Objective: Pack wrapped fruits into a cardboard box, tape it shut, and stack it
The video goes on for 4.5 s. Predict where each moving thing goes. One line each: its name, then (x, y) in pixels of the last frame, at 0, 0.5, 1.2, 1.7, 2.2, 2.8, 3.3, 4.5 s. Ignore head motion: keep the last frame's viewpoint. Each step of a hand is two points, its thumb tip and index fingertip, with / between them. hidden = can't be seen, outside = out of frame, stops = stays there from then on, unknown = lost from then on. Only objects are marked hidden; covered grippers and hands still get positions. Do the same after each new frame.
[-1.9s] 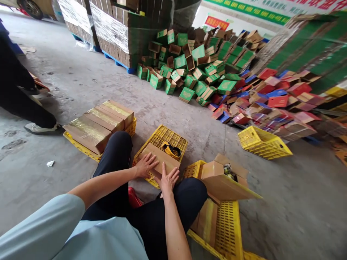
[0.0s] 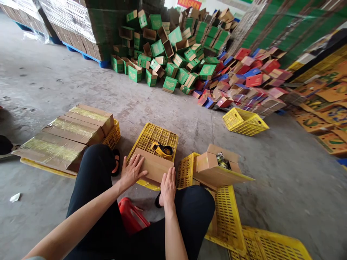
left hand: (146, 170)/(145, 158) (151, 172)/(150, 160) (144, 172)/(142, 159) (146, 171)/(141, 157) (149, 181)/(150, 168) (141, 171)/(141, 160) (138, 165)/(141, 159) (143, 174)/(139, 159)
right hand: (165, 174)/(171, 167) (167, 175)/(172, 168) (167, 174)/(171, 170) (162, 179)/(171, 175) (155, 181)/(161, 174) (161, 180)/(168, 174) (139, 172)/(141, 163) (165, 173)/(170, 168)

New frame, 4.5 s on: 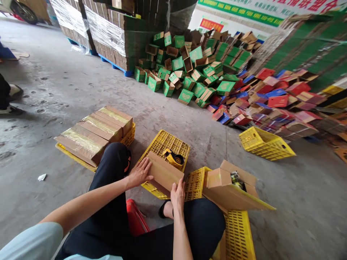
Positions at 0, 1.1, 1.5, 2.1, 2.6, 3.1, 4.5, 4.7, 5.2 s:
left hand: (154, 178)/(151, 163) (142, 156)/(143, 154) (151, 165)/(150, 159) (156, 173)/(154, 161) (158, 178)/(156, 164) (153, 176)/(157, 170) (148, 164)/(149, 160) (149, 167)/(149, 162) (166, 177)/(168, 168)
right hand: (175, 182)/(180, 178) (143, 167)/(144, 157) (153, 167)/(155, 160) (173, 176)/(179, 171) (170, 183)/(177, 178) (155, 178)/(156, 169) (157, 169)/(159, 162) (171, 175)/(174, 169) (173, 177)/(177, 171)

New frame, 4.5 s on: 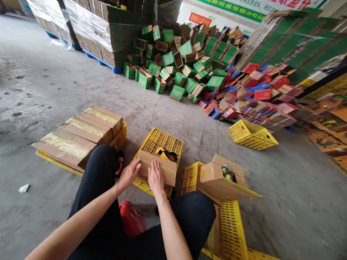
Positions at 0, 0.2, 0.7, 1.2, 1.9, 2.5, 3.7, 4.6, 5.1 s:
left hand: (140, 165)/(141, 160) (141, 168)/(142, 162) (159, 175)/(161, 166) (151, 174)/(150, 161) (143, 166)/(145, 160) (143, 168)/(145, 159) (148, 174)/(144, 160) (169, 175)/(173, 169) (143, 166)/(143, 157)
right hand: (150, 169)/(152, 161) (164, 173)/(167, 167) (167, 175)/(170, 168) (165, 174)/(171, 167) (143, 174)/(147, 165) (164, 173)/(171, 167) (169, 171)/(175, 167) stops

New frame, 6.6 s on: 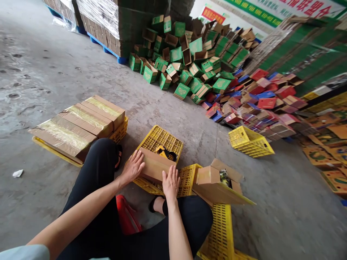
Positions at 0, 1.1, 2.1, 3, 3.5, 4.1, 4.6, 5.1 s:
small taped brown cardboard box: (156, 166) (156, 167) (156, 168) (156, 166) (154, 163) (170, 175) (175, 176) (173, 173)
left hand: (144, 163)/(144, 155) (145, 170)/(144, 157) (139, 153)/(142, 154) (143, 160)/(141, 153) (148, 161)/(145, 147) (185, 211)/(186, 180) (168, 192)/(171, 168) (164, 192)/(170, 173)
right hand: (163, 171)/(171, 165) (171, 172)/(174, 167) (135, 171)/(141, 160) (164, 171)/(171, 166) (168, 172)/(172, 168) (183, 188)/(184, 175) (188, 183)/(186, 173) (172, 182)/(177, 172)

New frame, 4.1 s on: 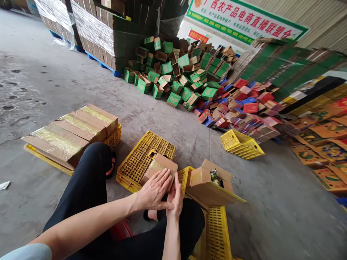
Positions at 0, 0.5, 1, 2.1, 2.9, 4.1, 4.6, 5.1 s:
left hand: (173, 206)/(174, 176) (157, 189)/(160, 166) (154, 190)/(159, 170) (151, 185)/(158, 169) (149, 187)/(158, 169) (166, 193)/(176, 171) (164, 193)/(171, 176) (164, 194)/(172, 175)
right hand: (172, 185)/(174, 173) (176, 179)/(175, 170) (161, 178)/(166, 170) (159, 169)/(157, 162) (170, 170)/(169, 163) (178, 174)/(175, 169) (179, 178)/(175, 176) (175, 176)/(173, 172)

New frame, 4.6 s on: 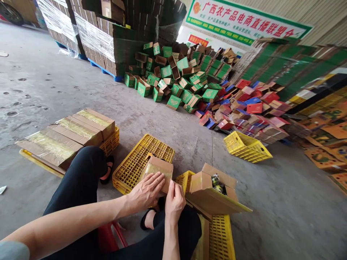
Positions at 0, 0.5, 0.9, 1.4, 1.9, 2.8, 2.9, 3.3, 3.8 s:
left hand: (156, 200)/(165, 181) (157, 201)/(165, 180) (151, 201)/(156, 176) (158, 191)/(158, 166) (153, 212)/(156, 179) (152, 195)/(156, 171) (152, 197)/(156, 171) (153, 199)/(156, 172) (153, 203)/(156, 176)

